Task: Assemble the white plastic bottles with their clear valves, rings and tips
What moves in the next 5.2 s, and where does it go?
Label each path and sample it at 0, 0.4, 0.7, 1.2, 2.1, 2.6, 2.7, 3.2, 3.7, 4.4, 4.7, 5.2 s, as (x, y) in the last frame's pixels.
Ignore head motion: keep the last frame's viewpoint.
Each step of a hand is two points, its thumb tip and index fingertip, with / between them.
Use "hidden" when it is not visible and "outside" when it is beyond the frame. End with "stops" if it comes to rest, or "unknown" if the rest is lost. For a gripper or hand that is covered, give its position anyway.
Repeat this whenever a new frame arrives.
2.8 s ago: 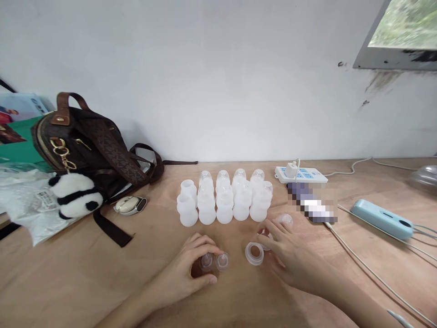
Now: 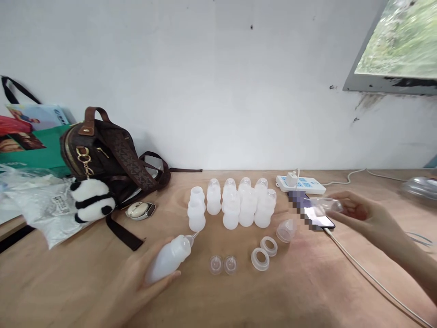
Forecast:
white plastic bottle: (168, 260) (192, 253) (204, 245) (240, 241) (235, 237) (236, 239) (237, 240) (215, 230) (215, 215) stops
clear screw ring: (184, 244) (207, 242) (218, 239) (254, 234) (252, 231) (253, 233) (253, 235) (266, 219) (266, 214) (265, 214) (258, 216) (244, 224)
clear silicone tip: (193, 238) (216, 238) (227, 235) (237, 232) (259, 226) (267, 222) (268, 221) (278, 216) (277, 212) (275, 212) (268, 213) (251, 222)
left hand: (171, 267)/(178, 239) (190, 261)/(197, 237) (199, 252)/(205, 232) (237, 251)/(239, 238) (247, 259)/(242, 242) (250, 262)/(244, 244) (251, 266)/(245, 246) (222, 226)/(234, 231) (220, 217)/(215, 200) (217, 216)/(215, 200) (233, 219)/(232, 208) (248, 221)/(248, 229)

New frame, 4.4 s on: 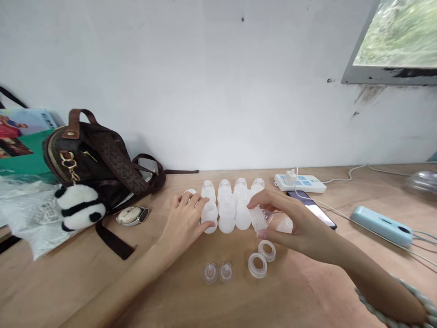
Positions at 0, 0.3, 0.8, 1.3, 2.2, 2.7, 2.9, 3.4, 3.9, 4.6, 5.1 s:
white plastic bottle: (208, 192) (208, 192) (208, 192) (208, 192) (208, 192) (208, 192) (208, 192) (208, 192) (208, 192) (204, 173) (244, 222)
clear screw ring: (257, 266) (257, 266) (257, 266) (257, 266) (257, 266) (257, 266) (257, 269) (264, 275) (271, 288) stops
clear screw ring: (266, 251) (266, 251) (266, 251) (266, 251) (266, 251) (266, 253) (266, 254) (266, 255) (270, 261) (277, 265) (279, 264)
clear screw ring: (258, 219) (251, 221) (234, 231) (240, 251) (258, 215) (243, 247) (242, 250) (250, 255) (254, 265) (259, 265) (259, 265)
clear screw ring: hidden hidden hidden hidden hidden hidden hidden hidden hidden (200, 163) (257, 216)
clear silicone tip: (268, 217) (261, 218) (242, 229) (250, 246) (217, 252) (216, 256) stops
clear dome cap: (208, 185) (208, 185) (208, 185) (208, 185) (208, 185) (208, 185) (208, 185) (208, 185) (208, 185) (198, 157) (268, 215)
left hand: (211, 219)/(209, 203) (226, 224)/(225, 212) (239, 228)/(240, 236) (248, 245)/(253, 251) (207, 245)/(211, 255) (208, 255)/(217, 265) (208, 251)/(217, 263) (206, 245)/(216, 255) (212, 231)/(222, 236) (204, 165)/(203, 151) (267, 235)/(255, 211)
right hand: (257, 227)/(250, 214) (247, 231)/(250, 213) (242, 244)/(237, 236) (238, 276)/(235, 242) (255, 223)/(250, 206) (259, 251)/(245, 255) (256, 254)/(246, 260) (268, 261)/(254, 263) (273, 268)/(250, 269) (259, 254)/(253, 257) (253, 221)/(261, 215)

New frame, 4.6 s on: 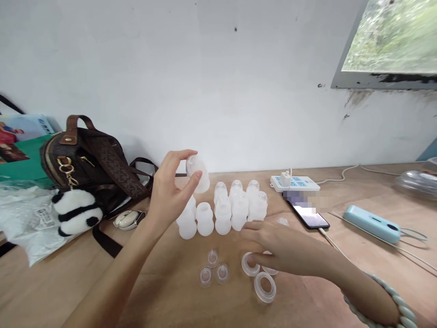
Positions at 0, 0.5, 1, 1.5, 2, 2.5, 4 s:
white plastic bottle: (199, 177) (237, 223) (242, 241) (243, 245) (245, 237) (190, 284) (226, 249)
clear screw ring: (195, 167) (251, 217) (258, 233) (263, 228) (257, 222) (207, 268) (242, 238)
clear silicone tip: hidden (259, 216) (269, 227) (249, 239) (232, 249) (218, 257) (250, 235)
clear dome cap: (193, 161) (260, 215) (273, 226) (276, 221) (271, 220) (292, 212) (282, 220)
left hand: (199, 169)/(198, 155) (260, 235)/(249, 212) (261, 280)/(264, 254) (264, 270)/(263, 251) (256, 253)/(247, 241) (198, 312)/(203, 263) (227, 263)/(226, 243)
right hand: (254, 254)/(247, 257) (246, 222)/(254, 216) (262, 233)/(280, 229) (264, 219)/(282, 221) (257, 208)/(275, 220) (289, 212)/(290, 207) (237, 255)/(229, 223)

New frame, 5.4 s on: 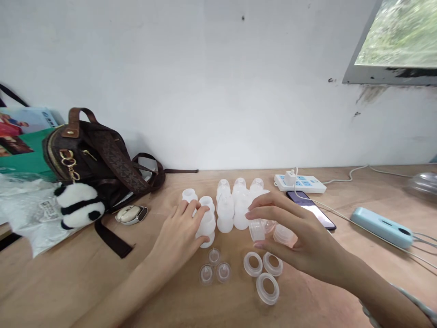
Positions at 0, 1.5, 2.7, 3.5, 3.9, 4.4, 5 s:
white plastic bottle: (206, 230) (205, 217) stops
white plastic bottle: (225, 217) (225, 217) (225, 217) (225, 217) (225, 217) (227, 223) (241, 237)
clear screw ring: (257, 230) (230, 246) (255, 216) (260, 247) stops
clear screw ring: hidden hidden hidden hidden hidden (239, 215) (245, 226)
clear silicone tip: (269, 227) (240, 245) (201, 247) (202, 254) (202, 256) (203, 257) hidden
clear dome cap: (225, 200) (225, 200) (225, 200) (225, 200) (225, 200) (247, 210) (255, 224)
left hand: (201, 232)/(207, 212) (242, 249)/(238, 252) (194, 244)/(195, 250) (194, 250)/(200, 258) (194, 250)/(204, 258) (204, 240)/(204, 256) (225, 256)/(233, 235)
right hand: (256, 237)/(247, 222) (243, 254)/(237, 255) (255, 226)/(249, 209) (279, 246)/(262, 252) (240, 222)/(231, 202) (244, 217)/(233, 209) (250, 252)/(247, 240)

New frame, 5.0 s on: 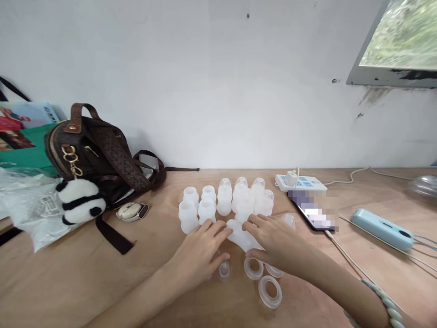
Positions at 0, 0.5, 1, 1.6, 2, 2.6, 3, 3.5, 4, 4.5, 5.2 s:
white plastic bottle: (242, 236) (234, 240) (227, 254) (210, 252) (219, 258) (220, 268) (217, 264) (208, 247) (227, 245) (224, 221) (225, 217)
clear screw ring: (246, 225) (252, 235) (254, 232) (234, 236) (239, 252) (242, 261) (240, 258) (254, 243) (256, 254) (250, 253) (241, 251)
clear silicone tip: hidden (263, 236) (265, 219) (243, 229) (245, 236) (247, 247) (249, 255) (265, 244) (269, 259) (261, 256) (251, 253)
clear dome cap: (257, 223) (265, 236) (282, 231) (297, 227) (297, 233) stops
left hand: (226, 254)/(234, 234) (234, 256)/(240, 226) (234, 273)/(240, 243) (216, 265)/(216, 236) (210, 265)/(217, 239) (205, 271)/(220, 246) (204, 266)/(218, 243) (215, 268)/(217, 243) (214, 275)/(207, 225) (204, 256)/(206, 231) (229, 260)/(238, 253)
right hand: (251, 251)/(248, 239) (252, 236)/(247, 228) unknown

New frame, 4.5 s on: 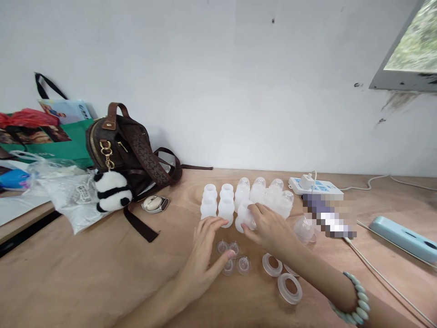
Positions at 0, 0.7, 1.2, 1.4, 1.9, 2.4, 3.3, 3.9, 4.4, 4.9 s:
clear screw ring: (277, 247) (268, 244) (263, 264) (263, 265) (267, 265) (265, 267) (291, 251) (271, 234) (269, 236) (273, 233)
clear silicone tip: (288, 250) (278, 246) (269, 264) (269, 265) (271, 264) (269, 267) (250, 237) (215, 259) stops
left hand: (229, 247)/(230, 225) (257, 252)/(262, 246) (267, 263)/(259, 260) (268, 265)/(259, 261) (274, 263)/(270, 261) (272, 262)/(271, 267) (254, 233)/(247, 247) (214, 247)/(214, 251) (216, 242)/(215, 250) (215, 243)/(215, 250)
right hand: (247, 222)/(248, 220) (272, 255)/(271, 242) (282, 275)/(269, 265) (282, 275)/(268, 268) (279, 280)/(271, 248) (275, 284)/(271, 261) (288, 261)/(292, 237) (280, 243)/(268, 227) (277, 242)/(266, 234) (278, 238)/(271, 230)

